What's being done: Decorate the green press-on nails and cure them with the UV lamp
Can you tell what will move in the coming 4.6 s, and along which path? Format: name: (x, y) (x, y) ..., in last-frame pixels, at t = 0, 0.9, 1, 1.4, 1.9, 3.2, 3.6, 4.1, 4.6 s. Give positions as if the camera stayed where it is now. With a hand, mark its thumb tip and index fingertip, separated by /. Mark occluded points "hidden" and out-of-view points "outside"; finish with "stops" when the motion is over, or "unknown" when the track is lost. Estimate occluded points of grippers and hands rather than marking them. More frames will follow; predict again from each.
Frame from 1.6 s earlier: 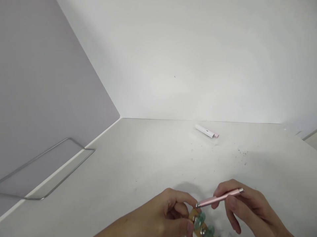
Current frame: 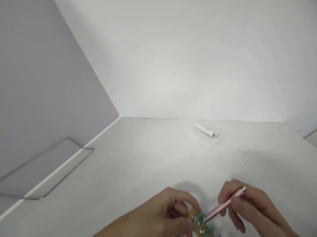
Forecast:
pink magnetic nail pen: (225, 204) (227, 190) (221, 196) (220, 204) (222, 202) (225, 209) (226, 196) (220, 203) (220, 204)
right hand: (231, 193)/(221, 214) (234, 183)/(221, 196) (230, 190)/(215, 201) (228, 197)/(215, 212) (230, 193)/(216, 209) (230, 196)/(221, 216) (233, 187)/(220, 201) (228, 197)/(212, 210) (228, 197)/(214, 213)

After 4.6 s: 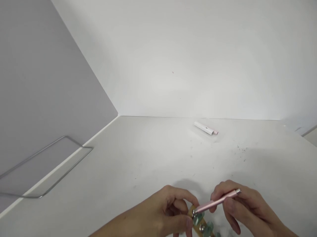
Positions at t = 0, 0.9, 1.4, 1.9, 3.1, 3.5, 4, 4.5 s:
pink magnetic nail pen: (217, 202) (221, 201) (220, 202) (220, 203) (223, 200) (221, 194) (218, 203) (220, 207)
right hand: (225, 195)/(211, 211) (226, 191)/(216, 208) (226, 191)/(216, 209) (228, 193)/(217, 212) (229, 190)/(218, 206) (227, 184)/(215, 197) (227, 194)/(214, 211) (228, 195)/(216, 213)

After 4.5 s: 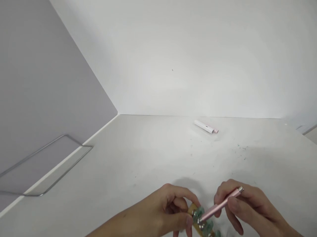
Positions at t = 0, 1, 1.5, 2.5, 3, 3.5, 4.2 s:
pink magnetic nail pen: (220, 205) (221, 198) (219, 205) (225, 203) (223, 202) (222, 203) (223, 205)
left hand: (201, 224)/(203, 222) (198, 224)/(200, 227) (196, 222)/(203, 222) (199, 223)/(200, 229) (199, 221)/(202, 226) (200, 224)/(201, 227) (199, 223)/(202, 220)
right hand: (229, 194)/(216, 212) (229, 188)/(215, 203) (227, 198)/(212, 211) (230, 193)/(220, 212) (228, 193)/(217, 210) (230, 193)/(218, 211) (229, 195)/(217, 213)

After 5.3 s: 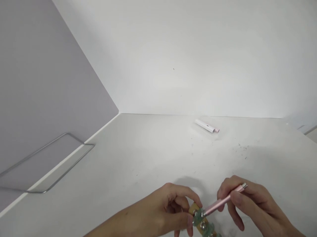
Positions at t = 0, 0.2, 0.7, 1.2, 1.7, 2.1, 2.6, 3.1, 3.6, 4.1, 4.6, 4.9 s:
pink magnetic nail pen: (224, 200) (224, 201) (224, 194) (224, 198) (224, 199) (223, 201) (225, 202) (226, 196) (224, 197) (225, 192) (225, 198) (224, 200)
left hand: (200, 222)/(204, 222) (199, 222)/(204, 220) (198, 224)/(200, 225) (200, 223)/(202, 222) (201, 222)/(204, 220) (200, 222)/(204, 221) (200, 222)/(202, 221) (198, 225)/(201, 224) (199, 223)/(202, 222) (197, 231)/(201, 225) (199, 236)/(199, 229) (200, 235)/(201, 228)
right hand: (228, 187)/(219, 207) (228, 186)/(219, 206) (230, 183)/(219, 200) (228, 185)/(219, 205) (228, 187)/(219, 207) (229, 188)/(218, 209) (231, 189)/(221, 208) (230, 182)/(221, 201) (230, 186)/(221, 204) (230, 180)/(220, 197) (229, 187)/(220, 204) (229, 188)/(219, 207)

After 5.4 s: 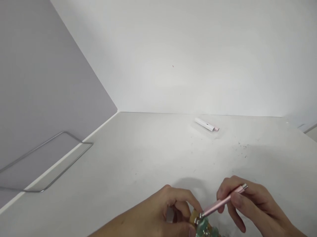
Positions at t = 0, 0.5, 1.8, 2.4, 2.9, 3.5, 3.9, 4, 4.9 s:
pink magnetic nail pen: (223, 201) (223, 203) (227, 197) (226, 199) (226, 201) (226, 204) (224, 194) (223, 192) (222, 201)
right hand: (230, 190)/(218, 210) (230, 193)/(218, 210) (230, 182)/(221, 201) (230, 187)/(222, 206) (230, 188)/(222, 208) (232, 192)/(222, 214) (230, 182)/(219, 199) (229, 180)/(219, 197) (230, 188)/(217, 207)

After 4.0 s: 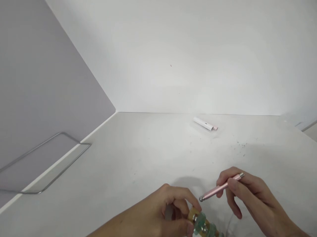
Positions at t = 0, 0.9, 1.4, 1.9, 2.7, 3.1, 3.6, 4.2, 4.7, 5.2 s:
pink magnetic nail pen: (222, 187) (221, 195) (222, 193) (223, 192) (224, 194) (225, 195) (226, 199) (223, 190) (222, 195) (221, 195)
right hand: (227, 175)/(218, 193) (229, 183)/(216, 202) (227, 181)/(217, 200) (228, 180)/(219, 198) (227, 181)/(220, 201) (229, 182)/(222, 203) (230, 187)/(224, 210) (229, 177)/(219, 194) (228, 182)/(216, 201) (228, 182)/(216, 200)

